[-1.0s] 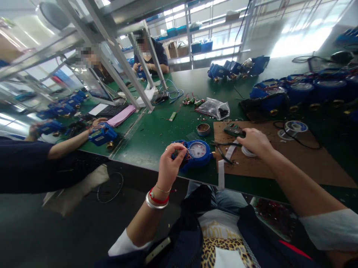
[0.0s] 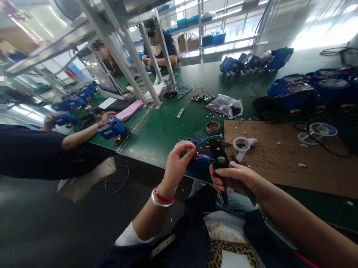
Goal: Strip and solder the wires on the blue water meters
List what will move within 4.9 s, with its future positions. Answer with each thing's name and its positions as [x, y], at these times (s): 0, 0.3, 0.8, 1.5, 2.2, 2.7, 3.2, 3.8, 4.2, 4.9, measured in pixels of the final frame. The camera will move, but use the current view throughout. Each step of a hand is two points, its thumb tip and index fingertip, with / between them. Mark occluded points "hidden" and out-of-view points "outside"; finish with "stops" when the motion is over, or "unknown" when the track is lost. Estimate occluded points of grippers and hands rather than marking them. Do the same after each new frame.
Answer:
green and black wire stripper: [223, 162] [223, 162] [238, 157] [223, 162] [221, 162] [249, 153] [276, 146] hidden hidden [279, 148]
right hand: [217, 172]/[212, 175] [215, 171]/[216, 176] [233, 167]/[225, 164] [216, 172]/[212, 174] [212, 171]/[211, 176] [240, 162]/[235, 160] [270, 149]/[276, 138] unknown

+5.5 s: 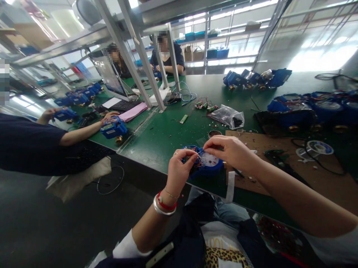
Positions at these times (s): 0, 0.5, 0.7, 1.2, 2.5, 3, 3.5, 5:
left hand: [197, 156]/[197, 157] [195, 156]/[196, 157] [196, 156]/[196, 156] [196, 158]/[194, 148] [198, 158]/[201, 159] [199, 158]/[201, 159] [198, 160]/[199, 161] [197, 157]/[197, 158]
right hand: [207, 150]/[205, 152] [206, 150]/[204, 151] [205, 150]/[204, 151] [202, 154]/[198, 150] [204, 154]/[205, 156] [202, 154]/[203, 155] [205, 153]/[206, 155] [204, 160]/[200, 160]

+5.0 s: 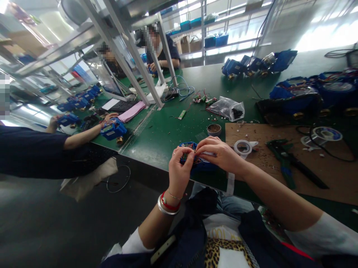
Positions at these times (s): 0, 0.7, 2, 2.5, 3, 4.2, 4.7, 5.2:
blue water meter: [200, 157] [200, 157] [203, 154] [203, 158] [203, 157] [204, 159] [209, 159] [210, 156]
round flux tin: [214, 130] [214, 130] [218, 123] [204, 148] [216, 129] [222, 133] stops
left hand: [193, 153]/[193, 154] [192, 155]/[193, 155] [193, 152]/[195, 152] [197, 152]/[198, 153] [193, 155]/[195, 156] [196, 161]/[198, 164] [195, 159]/[198, 163] [198, 156]/[197, 159]
right hand: [199, 156]/[196, 156] [198, 150]/[199, 153] [214, 131]/[220, 114] [211, 153]/[200, 139] [215, 139]/[217, 119] [214, 152]/[210, 144] [231, 140]/[228, 133] [281, 99]/[287, 95]

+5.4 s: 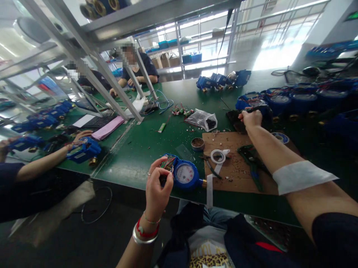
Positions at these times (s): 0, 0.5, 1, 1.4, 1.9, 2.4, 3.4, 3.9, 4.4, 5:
black soldering iron: [255, 109] [253, 115] [252, 126] [251, 137] [250, 137] [236, 153] [224, 169] stops
right hand: [243, 109]/[245, 109] [244, 117]/[247, 114] unknown

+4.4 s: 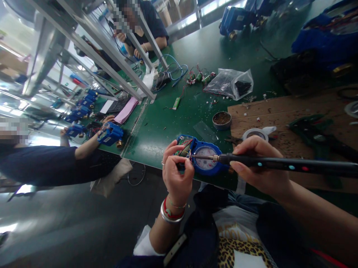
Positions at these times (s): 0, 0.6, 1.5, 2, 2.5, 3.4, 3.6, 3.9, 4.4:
blue water meter: [201, 156] [201, 159] [201, 161] [198, 165] [195, 163] [201, 159] stops
black soldering iron: [267, 162] [270, 160] outside hidden hidden hidden hidden hidden hidden
right hand: [229, 162]/[237, 159] [235, 157]/[243, 154] [325, 85]/[328, 88] unknown

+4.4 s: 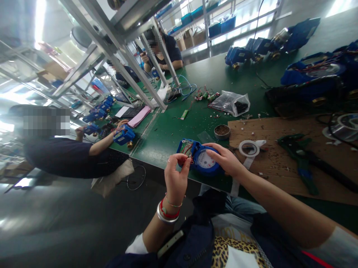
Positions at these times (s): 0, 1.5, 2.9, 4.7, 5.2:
blue water meter: [200, 157] [186, 151] hidden [150, 120] [150, 120]
left hand: [188, 160]/[187, 159] [173, 155]/[177, 152] unknown
right hand: [207, 151]/[203, 147] [190, 165]/[190, 152] outside unknown

